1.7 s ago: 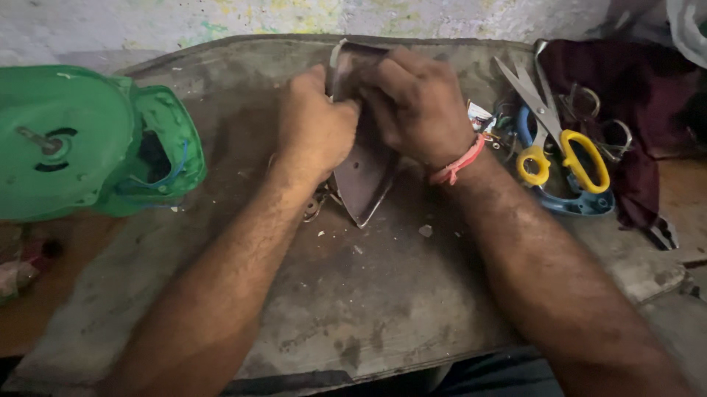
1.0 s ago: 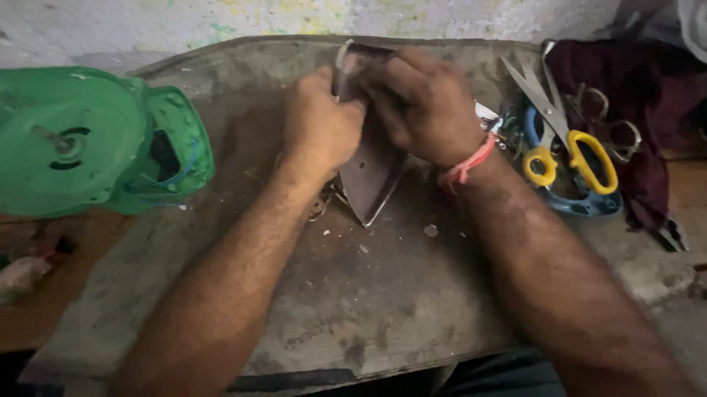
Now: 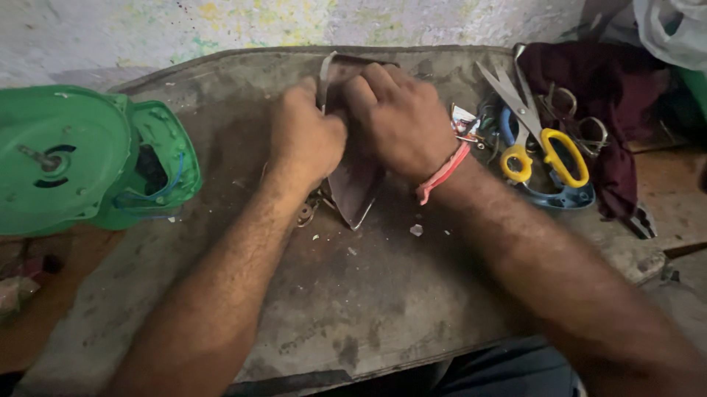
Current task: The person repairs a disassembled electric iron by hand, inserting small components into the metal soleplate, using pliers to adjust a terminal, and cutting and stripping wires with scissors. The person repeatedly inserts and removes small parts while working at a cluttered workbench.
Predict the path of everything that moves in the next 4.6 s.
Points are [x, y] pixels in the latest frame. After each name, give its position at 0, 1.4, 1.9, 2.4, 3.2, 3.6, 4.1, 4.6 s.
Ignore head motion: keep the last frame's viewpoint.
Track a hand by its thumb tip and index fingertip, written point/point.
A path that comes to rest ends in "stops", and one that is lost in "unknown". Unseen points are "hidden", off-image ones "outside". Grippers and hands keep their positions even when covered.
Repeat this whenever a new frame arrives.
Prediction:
iron-shaped metal cover with blue wire: [355, 157] [360, 160] [360, 166] [365, 147] [365, 145] [387, 133] [404, 126] [414, 122]
left hand: [334, 110]/[332, 99] [338, 118]/[341, 83] [341, 119]/[349, 94] [348, 114]/[350, 94] [360, 112]/[365, 92] [376, 117]/[383, 80] [405, 124]/[360, 35] [439, 148]/[395, 66]
right hand: [357, 115]/[355, 92] [360, 104]/[362, 83] [361, 96]/[376, 85] [372, 113]/[389, 92] [367, 100]/[380, 93] [406, 100]/[403, 68] [456, 118]/[408, 85] [434, 100]/[416, 62]

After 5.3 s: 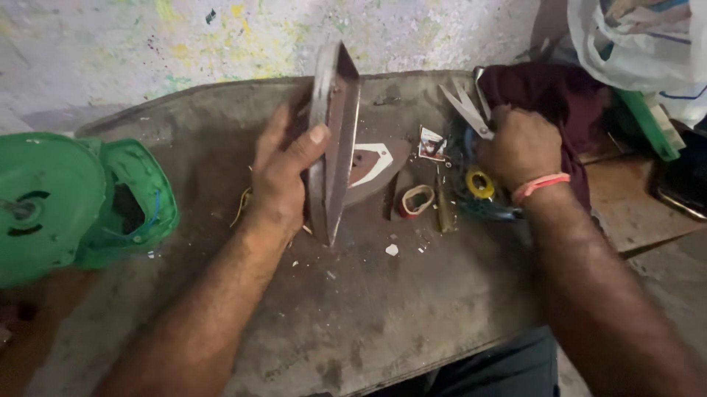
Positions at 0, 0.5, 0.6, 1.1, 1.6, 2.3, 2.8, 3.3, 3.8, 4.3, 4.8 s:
yellow-handled scissors: [482, 138] [495, 150] [496, 141] [457, 185] stops
blue-handled needle-nose pliers: [468, 141] [468, 141] [468, 141] [468, 141] [461, 129] [443, 97] [409, 103] [398, 103] [399, 103] [397, 106] [408, 117]
left hand: [321, 133]/[318, 82] [325, 133]/[321, 83] [325, 134]/[321, 84] [323, 134]/[320, 84] [317, 123]/[322, 77] [314, 125]/[330, 96] [320, 125]/[339, 96] [320, 124]/[336, 98] [315, 124]/[338, 102] [312, 120]/[337, 113] [322, 132]/[341, 104]
right hand: [482, 133]/[494, 125] [488, 136]/[503, 120] [489, 131]/[497, 123] [479, 123]/[486, 120] [467, 122]/[485, 109] [453, 126]/[441, 118] [452, 127]/[450, 97] [439, 121]/[437, 94] [442, 110]/[440, 82] [445, 118]/[450, 100] [428, 145]/[453, 147]

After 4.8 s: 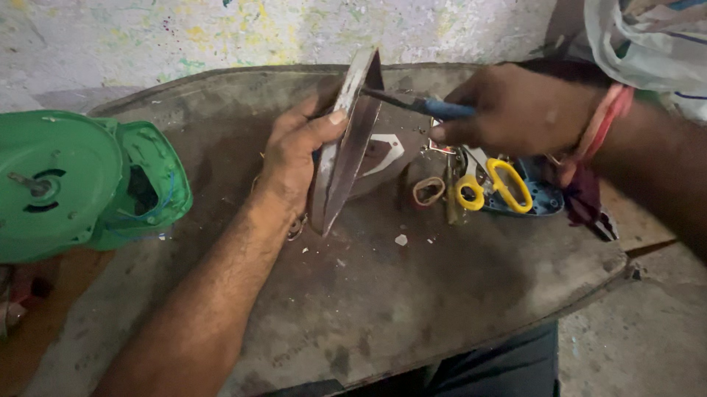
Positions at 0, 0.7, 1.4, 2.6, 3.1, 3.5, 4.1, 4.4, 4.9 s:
blue-handled needle-nose pliers: [425, 106] [418, 85] [415, 89] [415, 92] [418, 90] [419, 91] [418, 90] [421, 94] [422, 107]
left hand: [338, 118]/[357, 91] [319, 106]/[343, 81] [331, 108]/[351, 79] [331, 109]/[349, 91] [330, 112]/[348, 91] [333, 110]/[353, 88] [333, 111]/[353, 91] [337, 110]/[357, 95] [341, 117]/[360, 98]
right hand: [443, 135]/[467, 138] [463, 104]/[470, 75] [456, 111]/[463, 91] [461, 106]/[470, 86] [461, 106]/[468, 88] [463, 104]/[474, 83] [461, 97]/[469, 72] [471, 107]/[482, 92] [461, 142]/[461, 116]

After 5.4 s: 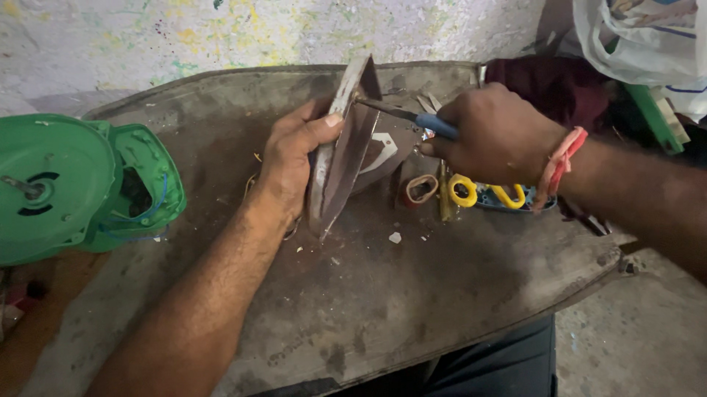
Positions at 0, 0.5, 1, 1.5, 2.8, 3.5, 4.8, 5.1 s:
blue-handled needle-nose pliers: [420, 119] [414, 118] [413, 91] [412, 95] [416, 106] [416, 113] [411, 91] [410, 90]
left hand: [333, 119]/[353, 103] [330, 116]/[350, 95] [329, 114]/[347, 88] [331, 114]/[348, 88] [339, 123]/[356, 92] [335, 120]/[352, 93] [328, 115]/[348, 90] [328, 114]/[347, 95]
right hand: [428, 147]/[440, 141] [426, 150]/[442, 142] [457, 104]/[468, 86] [453, 120]/[457, 93] [442, 140]/[450, 115] [437, 146]/[446, 136] [453, 109]/[461, 83] [452, 105]/[463, 77]

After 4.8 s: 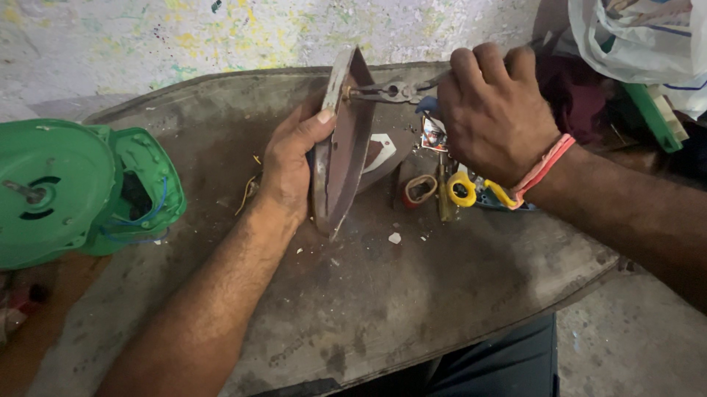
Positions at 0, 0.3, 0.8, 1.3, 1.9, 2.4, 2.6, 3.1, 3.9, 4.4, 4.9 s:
iron-shaped metal cover with blue wire: [344, 140] [343, 140] [344, 141] [348, 142] [347, 148] [348, 149] [347, 147] [349, 148] [336, 107] [334, 92] [326, 79]
blue-handled needle-nose pliers: [409, 92] [408, 91] [412, 94] [418, 99] [421, 105] [420, 107] [420, 107] [421, 108] [455, 132] hidden hidden
left hand: [326, 116]/[345, 91] [326, 116]/[345, 97] [331, 117]/[349, 93] [334, 123]/[351, 96] [339, 124]/[356, 100] [338, 124]/[355, 97] [338, 123]/[354, 95] [340, 124]/[356, 99] [367, 151]/[279, 43] [356, 156]/[312, 40] [256, 139]/[256, 81]
right hand: [451, 109]/[458, 84] [450, 106]/[461, 78] [456, 98]/[455, 77] [459, 114]/[441, 72] [453, 130]/[440, 93] [449, 135]/[440, 101] [448, 139]/[438, 101] [442, 143]/[440, 102] [463, 142]/[478, 113] [377, 65]/[368, 56] [403, 57]/[392, 55]

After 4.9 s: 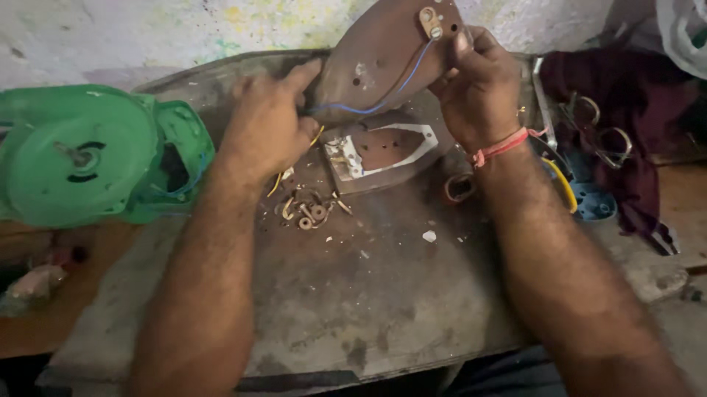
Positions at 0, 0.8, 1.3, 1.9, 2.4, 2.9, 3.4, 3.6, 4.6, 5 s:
iron-shaped metal cover with blue wire: [381, 61] [388, 149] [403, 166] [399, 162] [400, 121] [321, 94] [305, 96] [300, 106] [302, 111] [302, 93]
left hand: [306, 119]/[311, 60] [284, 63]/[260, 28] [292, 63]/[292, 50] [302, 79]/[296, 77] [256, 48]/[263, 42] [220, 45]/[216, 41] [274, 92]/[274, 85] [278, 102]/[276, 96] [289, 108]/[291, 50] [327, 131]/[334, 117]
right hand: [465, 39]/[453, 37] [417, 83]/[405, 80] [415, 92]/[398, 89] [408, 91]/[389, 88] [428, 44]/[407, 44] [380, 66]/[376, 34] [335, 67]/[331, 44] [330, 84]/[331, 59] [348, 202]/[329, 191] [357, 147]/[356, 148]

